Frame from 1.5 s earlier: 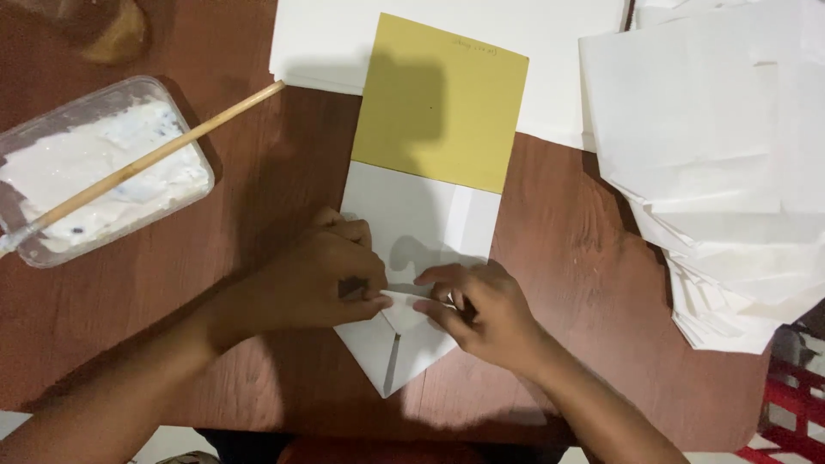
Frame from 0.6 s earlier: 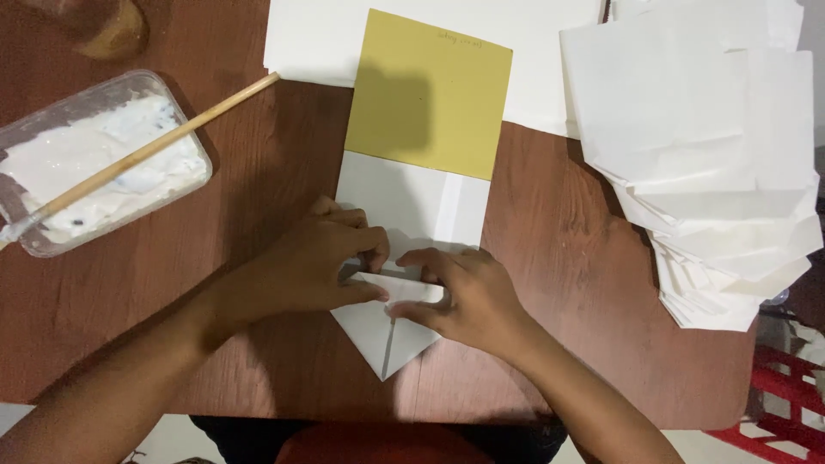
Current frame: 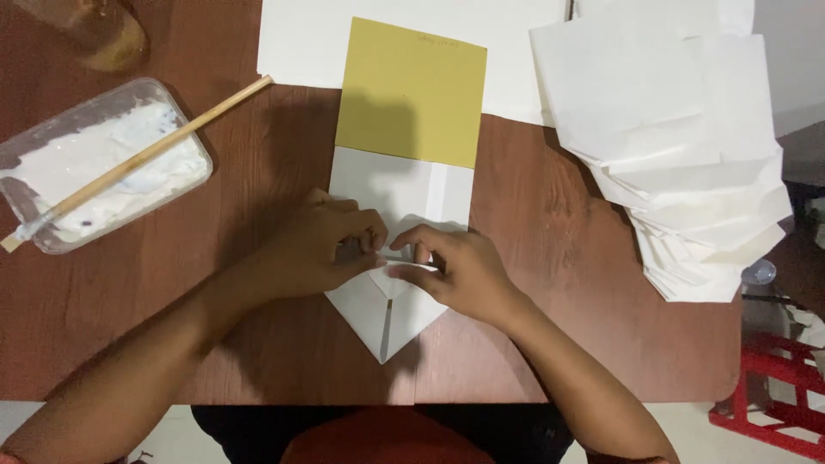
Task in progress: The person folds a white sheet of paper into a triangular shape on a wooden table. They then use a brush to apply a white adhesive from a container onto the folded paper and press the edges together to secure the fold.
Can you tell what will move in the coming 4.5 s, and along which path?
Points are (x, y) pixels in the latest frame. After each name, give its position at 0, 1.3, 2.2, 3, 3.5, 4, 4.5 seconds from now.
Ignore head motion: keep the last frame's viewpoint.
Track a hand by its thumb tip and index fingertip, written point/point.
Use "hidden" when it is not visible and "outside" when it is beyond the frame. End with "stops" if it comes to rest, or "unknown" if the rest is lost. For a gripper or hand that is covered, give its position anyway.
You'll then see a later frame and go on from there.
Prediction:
folded white paper bag with yellow card insert: (397, 217) (393, 214) (392, 214) (403, 217) (405, 226) (406, 231) (412, 233)
left hand: (382, 259)/(374, 257) (384, 270)/(395, 270) (377, 327)/(377, 278) (362, 301)/(362, 316) (366, 311)/(364, 327) (376, 320)/(371, 336) (384, 335)/(383, 341)
right hand: (400, 268)/(395, 245) (392, 354)/(384, 326) (412, 316)/(410, 320) (430, 313)/(431, 318) (424, 335)/(427, 342) (410, 346)/(424, 354) (429, 340)/(432, 344)

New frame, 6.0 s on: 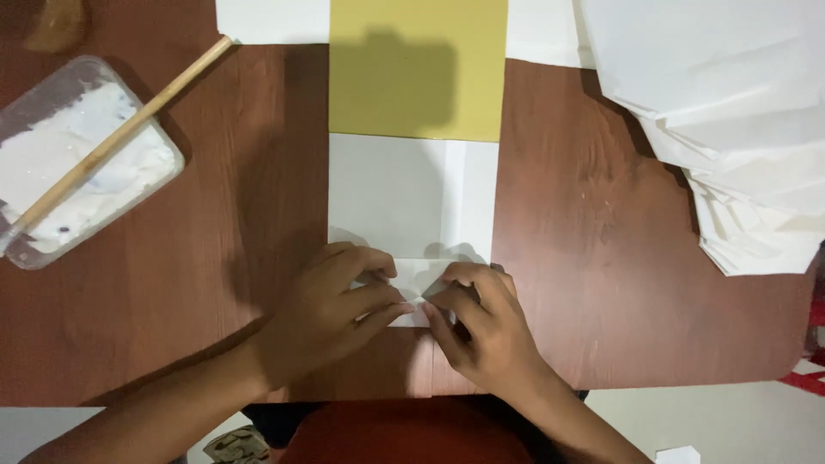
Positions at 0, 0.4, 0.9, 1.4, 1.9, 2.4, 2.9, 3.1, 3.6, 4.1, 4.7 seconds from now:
folded white paper bag with yellow card insert: (412, 206) (411, 207) (410, 205) (412, 209) (413, 214) (420, 244) (426, 253) (427, 259) (418, 218) (411, 194) (400, 241)
left hand: (408, 302)/(390, 300) (408, 292)/(387, 294) (407, 293)/(402, 264) (406, 279)/(408, 256) (395, 277)/(402, 255) (373, 292)/(408, 267) (406, 263)/(383, 265) (402, 263)/(409, 239) (385, 250)/(414, 237) (395, 258)/(424, 210) (390, 237)/(411, 224)
right hand: (430, 303)/(434, 302) (422, 295)/(438, 305) (429, 299)/(443, 278) (397, 300)/(421, 250) (395, 327)/(427, 256) (386, 440)/(391, 392) (380, 440)/(371, 397) outside/(376, 432) (425, 326)/(421, 269) (424, 298)/(404, 237) (177, 67)/(208, 131)

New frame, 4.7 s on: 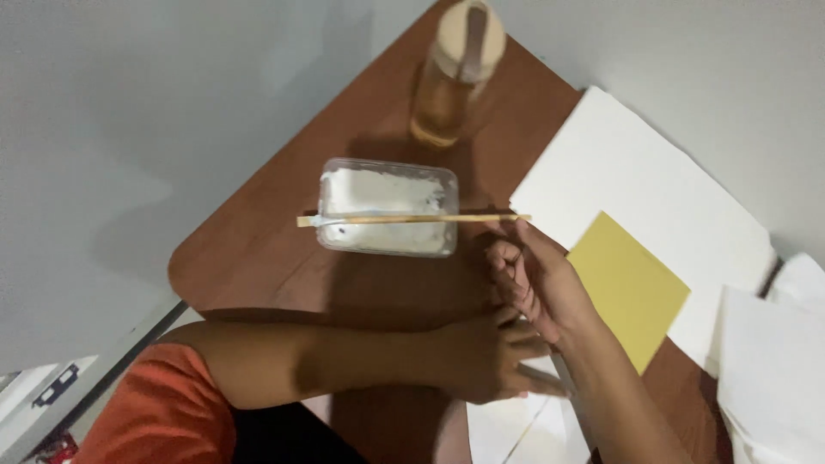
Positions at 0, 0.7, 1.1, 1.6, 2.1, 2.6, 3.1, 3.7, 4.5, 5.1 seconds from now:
folded white paper bag with yellow card insert: (548, 400) (549, 368) (545, 367) (544, 366) (545, 363) (547, 364) (547, 363) (545, 361) (571, 383) (579, 396)
long wooden glue brush: (415, 219) (481, 207) (486, 236) (542, 250) (522, 246) (524, 240) (509, 235) (510, 237) (745, 322) outside
left hand: (538, 389)/(568, 394) (530, 402)/(557, 388) (529, 398)/(556, 385) (527, 403)/(556, 387) (525, 399)/(553, 383) (526, 401)/(554, 385) (527, 399)/(556, 385) (524, 400)/(554, 384) (517, 425)/(561, 390) (540, 431)/(588, 398)
right hand: (520, 221)/(495, 253) (568, 200)/(536, 215) (547, 254)/(525, 254) (601, 257)/(581, 270) (589, 261)/(568, 267) (580, 251)/(549, 261) (575, 270)/(555, 274) (563, 242)/(534, 254) outside outside

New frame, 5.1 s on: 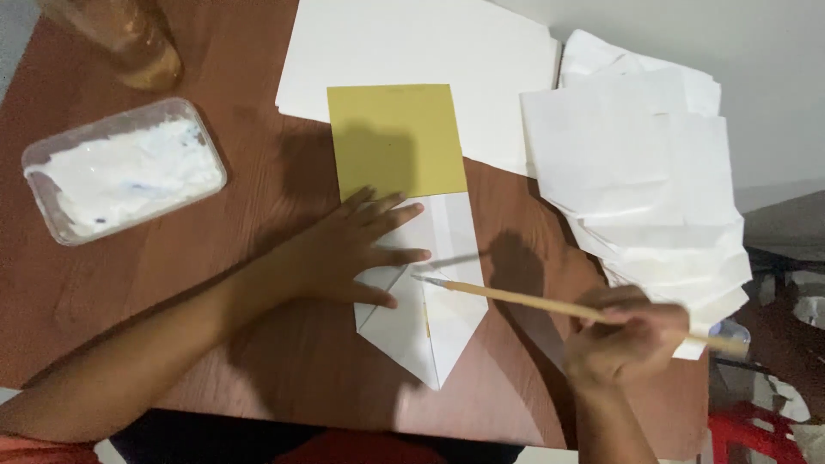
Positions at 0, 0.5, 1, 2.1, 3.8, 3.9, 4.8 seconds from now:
long wooden glue brush: (577, 311) (515, 354) (513, 344) (514, 350) (585, 343) (573, 333) (606, 334)
left hand: (398, 306)/(428, 255) (391, 310)/(425, 257) (387, 318)/(424, 255) (385, 320)/(424, 254) (391, 315)/(421, 254) stops
right hand: (637, 327)/(621, 314) (543, 385)/(571, 391) (583, 403)/(580, 380) (551, 375)/(584, 391) (682, 380)/(641, 340) (645, 367)/(605, 345) (678, 363)/(638, 340)

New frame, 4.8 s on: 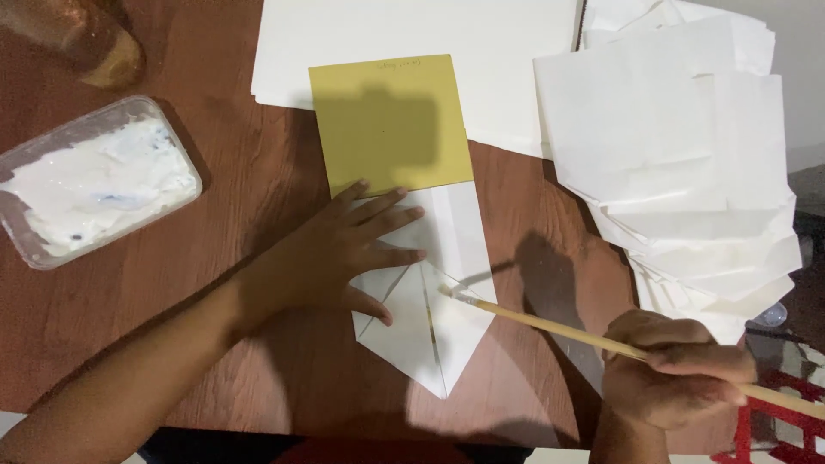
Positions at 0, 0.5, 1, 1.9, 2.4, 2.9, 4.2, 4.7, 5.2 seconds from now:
folded white paper bag with yellow card insert: (420, 250) (420, 248) (421, 245) (420, 244) (421, 250) (414, 254) (391, 256) (403, 255) (404, 255)
long wooden glue brush: (632, 351) (619, 337) (627, 336) (620, 303) (648, 290) (517, 217) (131, 149) stops
left hand: (392, 325)/(419, 257) (391, 324)/(418, 254) (390, 324)/(417, 249) (390, 322)/(419, 248) (391, 323)/(407, 264) (397, 310)/(380, 303) (367, 305)/(360, 298) (374, 300)/(369, 301) (405, 312)/(380, 299)
right hand: (718, 392)/(669, 357) (704, 372)/(657, 346) (715, 372)/(658, 349) (688, 299)/(652, 303) (765, 318)/(710, 298) (598, 202)/(595, 212) (429, 258)/(419, 251) (436, 296)/(431, 299) (454, 292)/(433, 302)

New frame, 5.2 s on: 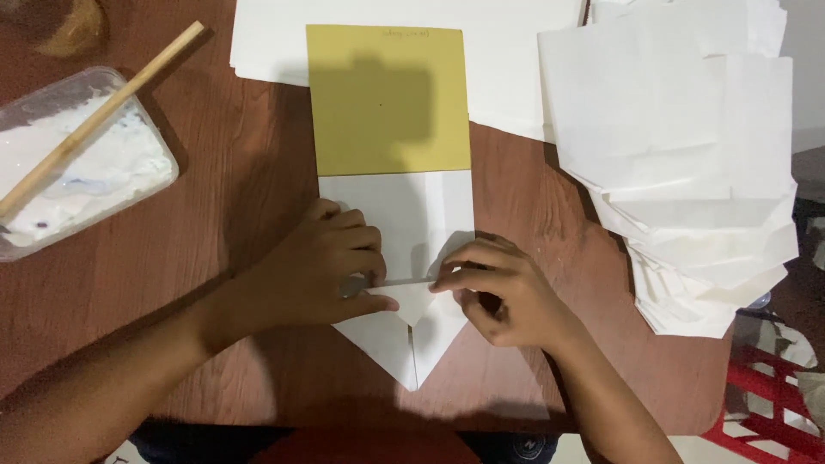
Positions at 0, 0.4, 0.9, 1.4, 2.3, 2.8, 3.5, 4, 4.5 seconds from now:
folded white paper bag with yellow card insert: (400, 242) (401, 240) (402, 241) (402, 242) (402, 242) (401, 242) (384, 268) (394, 268) (408, 242)
long wooden glue brush: (97, 119) (97, 119) (97, 119) (97, 119) (97, 119) (97, 119) (97, 119) (144, 136) (190, 73)
left hand: (400, 302)/(374, 288) (398, 301)/(367, 293) (400, 300)/(363, 294) (399, 302)/(363, 294) (399, 301)/(365, 293) (389, 293)/(371, 286) (365, 313)/(383, 239) (392, 296)/(413, 227) (407, 287)/(432, 219)
right hand: (452, 282)/(430, 292) (414, 288)/(419, 271) (429, 289)/(427, 276) (407, 316)/(416, 269) (415, 312)/(421, 272) (432, 300)/(431, 263) (441, 231)/(435, 216) (133, 63)/(172, 114) (124, 11)/(164, 36)

